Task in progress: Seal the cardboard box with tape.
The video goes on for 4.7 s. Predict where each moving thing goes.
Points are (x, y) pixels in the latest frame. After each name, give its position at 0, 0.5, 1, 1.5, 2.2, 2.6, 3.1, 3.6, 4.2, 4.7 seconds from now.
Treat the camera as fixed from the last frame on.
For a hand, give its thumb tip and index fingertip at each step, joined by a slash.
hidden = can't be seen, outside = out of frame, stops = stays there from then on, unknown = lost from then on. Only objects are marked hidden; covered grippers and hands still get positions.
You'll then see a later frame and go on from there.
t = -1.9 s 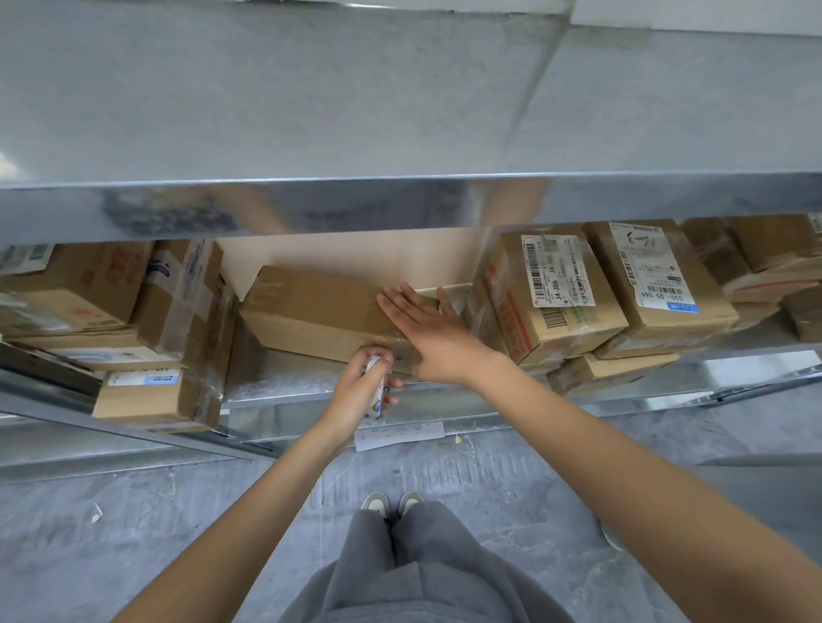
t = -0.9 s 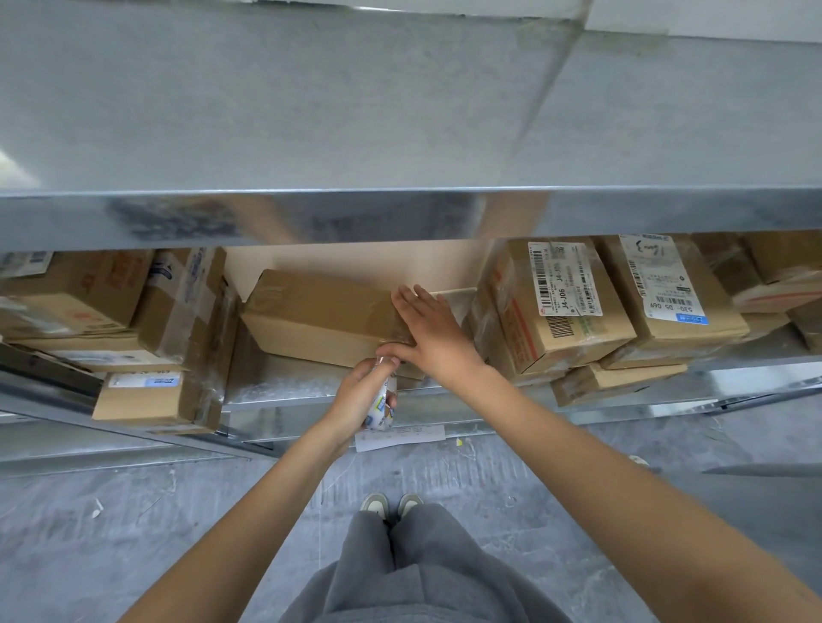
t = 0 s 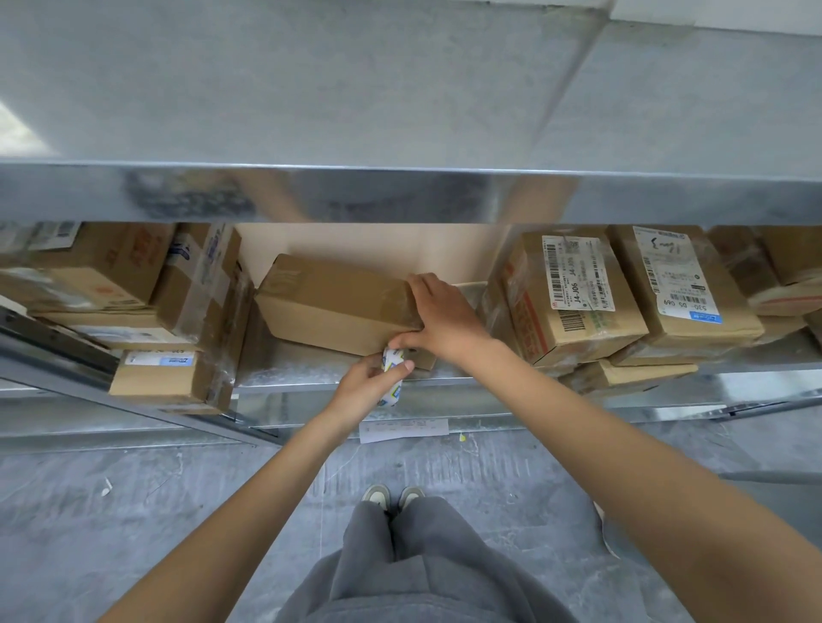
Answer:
roll of clear tape: (392, 376) (391, 376) (389, 376) (388, 379) (387, 389) (389, 389) (398, 382) (408, 384) (404, 387) (401, 389)
left hand: (411, 361)/(408, 363) (404, 349)/(406, 374) (394, 350)/(394, 353) (395, 351)/(397, 347) (397, 356)/(403, 357) (397, 359)/(403, 359) (405, 356)/(409, 351) (411, 362)/(411, 351) (411, 363)/(409, 352) (407, 362)/(412, 357)
right hand: (387, 343)/(409, 275) (387, 337)/(406, 279) (387, 338)/(407, 281) (387, 340)/(407, 280) (387, 339)/(408, 280) (388, 340)/(407, 280) (390, 339)/(405, 276) (396, 342)/(401, 274) (388, 326)/(408, 268) (384, 332)/(402, 278)

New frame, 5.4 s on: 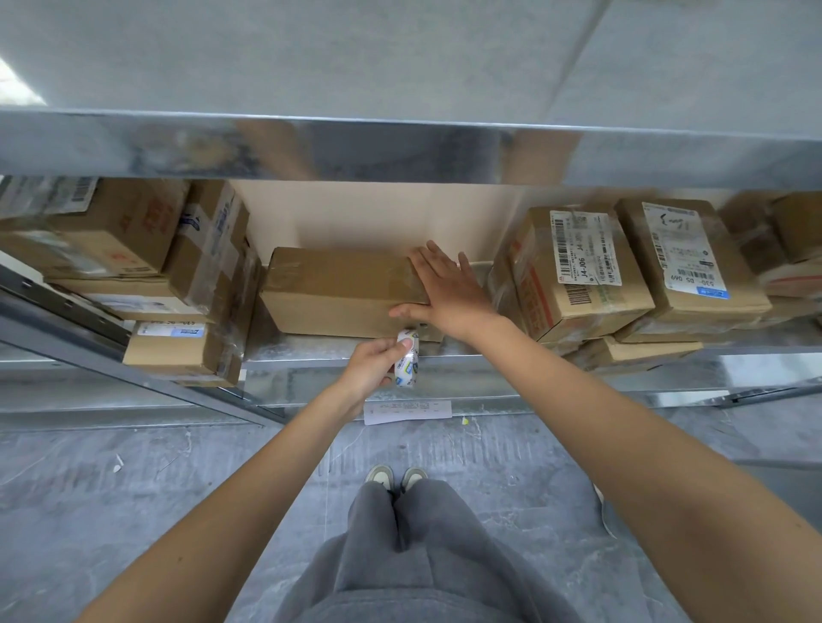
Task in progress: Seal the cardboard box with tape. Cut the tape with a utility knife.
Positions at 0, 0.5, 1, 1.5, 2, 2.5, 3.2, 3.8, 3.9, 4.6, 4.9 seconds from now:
left hand: (410, 340)/(415, 351) (409, 339)/(416, 343) (406, 341)/(418, 342) (406, 333)/(422, 344) (398, 343)/(382, 331) (455, 537)/(452, 538) outside outside outside outside (478, 542)/(487, 572)
right hand: (389, 308)/(411, 249) (392, 313)/(420, 245) (412, 314)/(434, 264) (443, 315)/(441, 270) (457, 344)/(466, 306) outside outside outside outside outside outside

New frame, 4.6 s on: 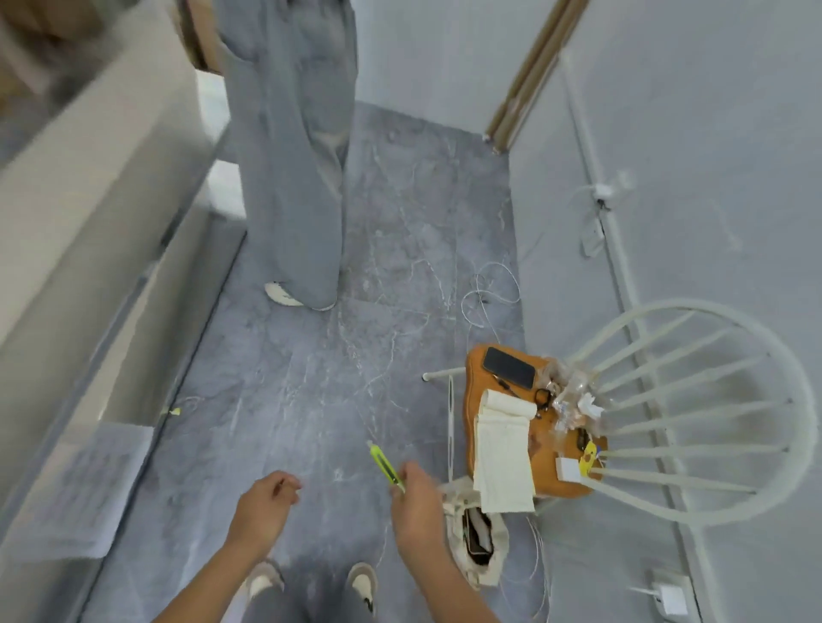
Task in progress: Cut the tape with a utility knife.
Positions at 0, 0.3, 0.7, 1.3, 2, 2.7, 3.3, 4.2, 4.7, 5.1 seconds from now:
green utility knife: (388, 469) (133, 450) outside outside outside outside outside outside hidden hidden
left hand: (284, 485)/(302, 493) outside outside outside outside outside outside outside outside outside
right hand: (398, 489)/(395, 485) (168, 468)/(165, 458) outside outside outside outside outside outside outside outside

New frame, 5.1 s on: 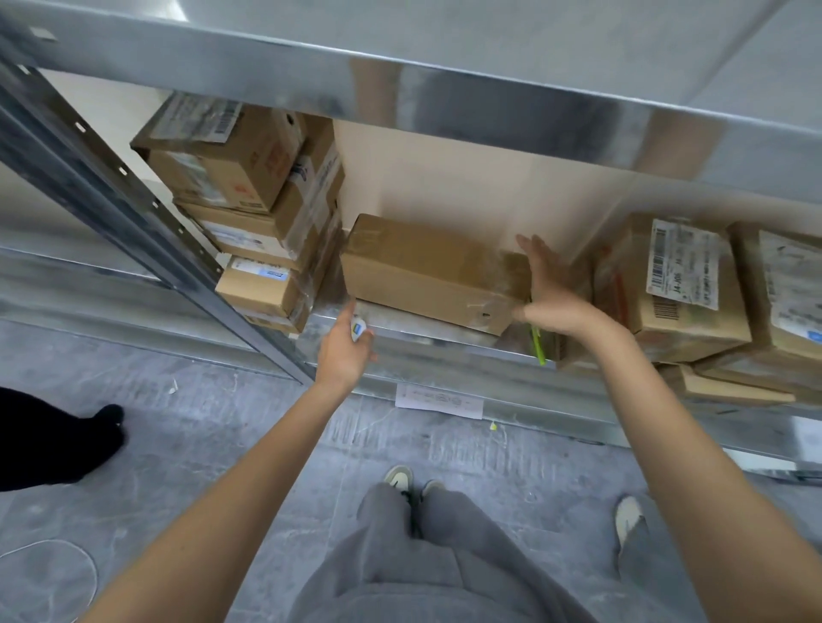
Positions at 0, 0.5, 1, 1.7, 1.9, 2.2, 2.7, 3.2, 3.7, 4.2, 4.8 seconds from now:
long plain cardboard box: (435, 274) (466, 286) (468, 314) (469, 309) (471, 311) (471, 312) (472, 315) (476, 320) (487, 315) (498, 308) (497, 314)
roll of clear tape: (358, 333) (334, 302) (347, 301) stops
left hand: (371, 324)/(352, 295) (361, 309)/(355, 262) (399, 289)/(393, 251) (468, 313)/(459, 277) (469, 312)/(459, 276) (470, 312)/(462, 276) (450, 293)/(447, 277) (454, 304)/(454, 291) (497, 294)/(504, 260) (511, 292)/(522, 260) (497, 285)/(503, 254)
right hand: (519, 313)/(516, 244) (508, 336)/(542, 288) (520, 370)/(516, 374) (458, 383)/(501, 326) (429, 398)/(470, 343) (433, 394)/(464, 349) (453, 402)/(525, 344) (422, 403)/(502, 342) (506, 384)/(507, 354) (467, 380)/(538, 341) (487, 386)/(533, 338)

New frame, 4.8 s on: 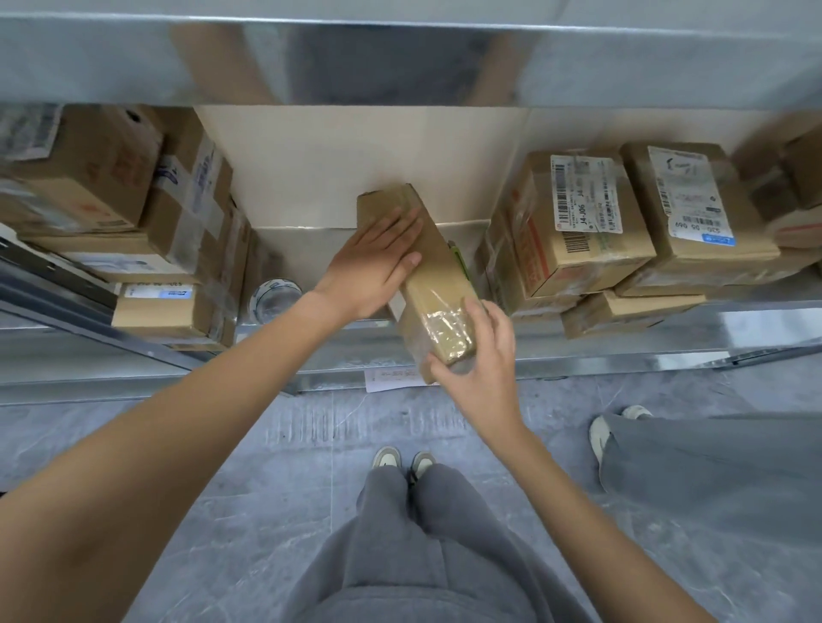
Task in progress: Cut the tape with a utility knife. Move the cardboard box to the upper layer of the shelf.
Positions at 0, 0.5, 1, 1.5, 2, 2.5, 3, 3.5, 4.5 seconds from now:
long plain cardboard box: (419, 283) (396, 291) (397, 286) (395, 290) (409, 284) (406, 273) (426, 292) (429, 292) (389, 333)
left hand: (416, 253)/(417, 220) (407, 279)/(407, 241) (411, 278)/(407, 240) (404, 269)/(405, 237) (415, 249)/(425, 225) (418, 249)/(426, 223) (396, 283)/(391, 246) (386, 261)/(383, 245) (88, 287)/(160, 272)
right hand: (428, 356)/(462, 298) (454, 324)/(478, 294) (370, 407)/(396, 357) (405, 385)/(457, 315) (451, 344)/(455, 327) (416, 339)/(436, 293) (465, 331)/(465, 310) (456, 349)/(468, 349) (648, 342)/(578, 262)

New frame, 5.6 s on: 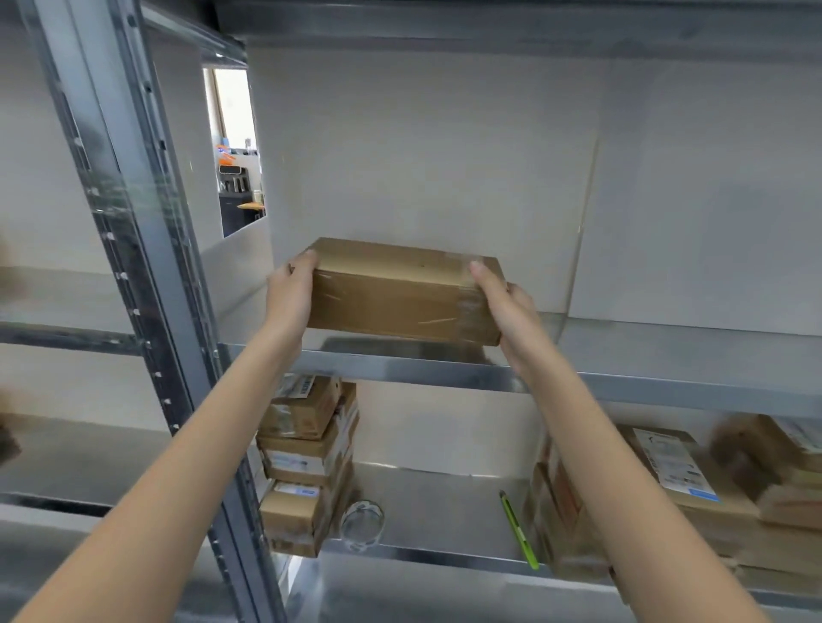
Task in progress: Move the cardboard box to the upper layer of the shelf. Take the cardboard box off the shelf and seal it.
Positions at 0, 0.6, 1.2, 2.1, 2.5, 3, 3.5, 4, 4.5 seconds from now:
long plain cardboard box: (403, 292) (393, 296) (397, 317) stops
roll of clear tape: (361, 524) (361, 524) (361, 524) (361, 524) (361, 524) (361, 520) (384, 510) (415, 522) (446, 527)
small cardboard box with red print and label: (302, 405) (302, 405) (302, 405) (329, 406) (422, 426) (458, 488) (460, 468) stops
left hand: (313, 250)/(327, 259) (301, 269)/(292, 268) (277, 423)/(259, 405) (311, 422)/(301, 415) (402, 474)/(401, 462) (376, 554)/(366, 527) (387, 525)/(385, 523) (420, 543)/(422, 543) (460, 543)/(458, 530)
right hand: (474, 251)/(485, 277) (459, 270)/(491, 279) (323, 411)/(337, 411) (331, 388)/(351, 383) (434, 439)/(453, 406) (478, 525)/(467, 476) (448, 501)/(449, 464) (423, 506)/(421, 496) (444, 499)/(445, 496)

